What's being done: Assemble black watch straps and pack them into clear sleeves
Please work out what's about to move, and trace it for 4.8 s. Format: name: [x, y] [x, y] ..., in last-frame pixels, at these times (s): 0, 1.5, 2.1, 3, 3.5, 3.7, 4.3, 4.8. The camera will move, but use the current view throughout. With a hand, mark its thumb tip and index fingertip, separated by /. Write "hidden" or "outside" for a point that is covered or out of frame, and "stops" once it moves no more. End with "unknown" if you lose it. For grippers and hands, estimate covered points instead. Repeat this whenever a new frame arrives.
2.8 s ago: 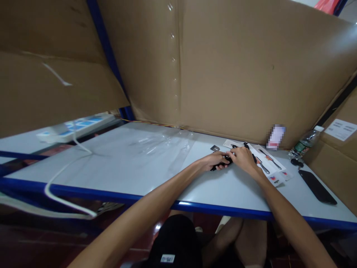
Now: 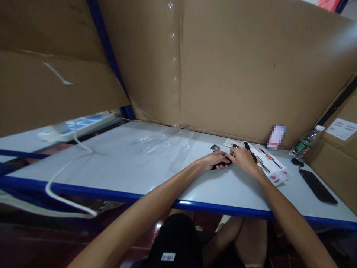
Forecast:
black two-handled strap-shaped piece: [226, 161] [226, 156] [230, 160] [233, 163] stops
left hand: [232, 164]/[229, 162] [230, 158]/[230, 155] [230, 160]/[234, 158] [210, 146]/[206, 144] [216, 149]/[214, 146] [217, 151]/[215, 148] [209, 146]/[211, 144] [218, 153]/[218, 150]
right hand: [227, 155]/[230, 156] [230, 150]/[234, 155] [230, 150]/[234, 152] [234, 153]/[235, 155] [235, 151]/[235, 153] [247, 143]/[247, 144] [258, 150]/[259, 152] [241, 152]/[248, 154]

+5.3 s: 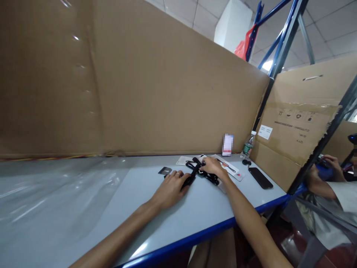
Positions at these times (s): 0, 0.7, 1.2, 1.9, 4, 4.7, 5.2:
black two-handled strap-shaped piece: [192, 175] [183, 174] [187, 177] stops
yellow backing card: hidden hidden hidden hidden [214, 177] [214, 177] [203, 165]
black two-handled strap-shaped piece: hidden hidden hidden hidden hidden [214, 156] [211, 177]
left hand: [188, 185]/[191, 178] [182, 179]/[182, 176] [159, 158]/[166, 155] [160, 211]/[156, 195] [177, 182]/[177, 172] stops
right hand: [199, 170]/[202, 165] [210, 166]/[212, 166] [217, 153]/[216, 155] [218, 151]/[218, 153] unknown

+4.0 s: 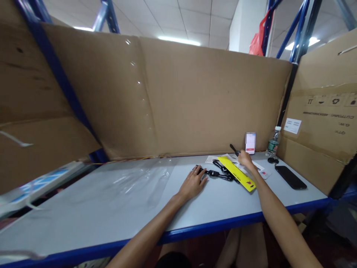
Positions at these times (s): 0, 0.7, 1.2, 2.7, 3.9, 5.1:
black two-handled strap-shaped piece: [213, 173] [213, 173] [213, 173] [198, 159] [186, 163] [190, 163]
small square metal plate: hidden hidden hidden hidden [199, 166] [206, 160]
yellow backing card: [237, 173] [237, 173] [227, 162] hidden hidden hidden
black two-handled strap-shaped piece: hidden [235, 154] [233, 173] [218, 180] stops
left hand: [206, 177]/[206, 169] [206, 177]/[205, 168] [206, 177]/[205, 169] [200, 155]/[204, 160] [180, 157]/[190, 158] [190, 158]/[191, 160]

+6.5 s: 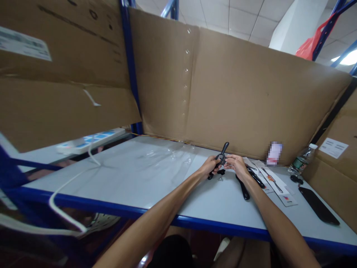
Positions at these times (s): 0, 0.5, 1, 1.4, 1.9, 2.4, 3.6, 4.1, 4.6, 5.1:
black two-handled strap-shaped piece: [220, 160] [221, 157] [222, 159] [215, 155] [209, 157] [210, 157] [212, 158] [221, 164] stops
small square metal plate: [222, 159] [223, 157] [222, 159] [215, 156] [209, 157] [210, 156] [212, 157] [221, 162] hidden hidden
small black cap piece: [221, 172] [221, 172] [221, 172] [221, 172] [221, 172] [221, 172] [226, 163] [226, 159] [223, 163] [222, 165]
left hand: [223, 158]/[222, 162] [221, 154]/[221, 161] [223, 154]/[223, 163] [217, 156]/[218, 158] [211, 156]/[212, 156] [212, 156]/[212, 157] [216, 157]/[216, 159] [222, 165]/[221, 165] stops
right hand: [224, 160]/[226, 158] [224, 158]/[227, 159] [225, 159]/[229, 156] [226, 162]/[227, 159] [224, 173]/[220, 168] [224, 170]/[222, 167] [225, 165]/[225, 163] [226, 158]/[226, 159] [225, 160]/[221, 160] [226, 163]/[222, 164]

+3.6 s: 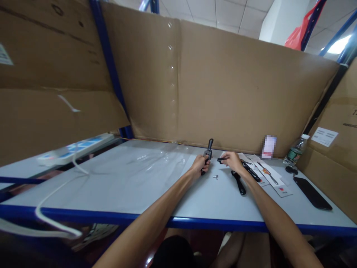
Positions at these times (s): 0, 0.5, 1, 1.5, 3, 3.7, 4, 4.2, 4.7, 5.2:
black two-handled strap-shaped piece: [207, 156] [216, 161] [215, 163] [215, 164] [206, 160] stops
small square metal plate: [207, 156] [216, 160] hidden hidden hidden hidden hidden hidden hidden hidden
small black cap piece: [221, 160] [220, 157] [217, 161] [217, 162] [207, 158] stops
left hand: [211, 155]/[211, 157] [217, 162]/[216, 163] [217, 164]/[215, 163] [216, 164]/[215, 161] [207, 159]/[205, 158] stops
right hand: [221, 162]/[221, 160] [221, 155]/[221, 157] [220, 158]/[216, 158] [221, 160]/[217, 162] [218, 166]/[215, 167] [265, 147]/[263, 149] [272, 150]/[269, 149] [271, 151]/[267, 149] [271, 155]/[267, 154] [270, 155]/[266, 154]

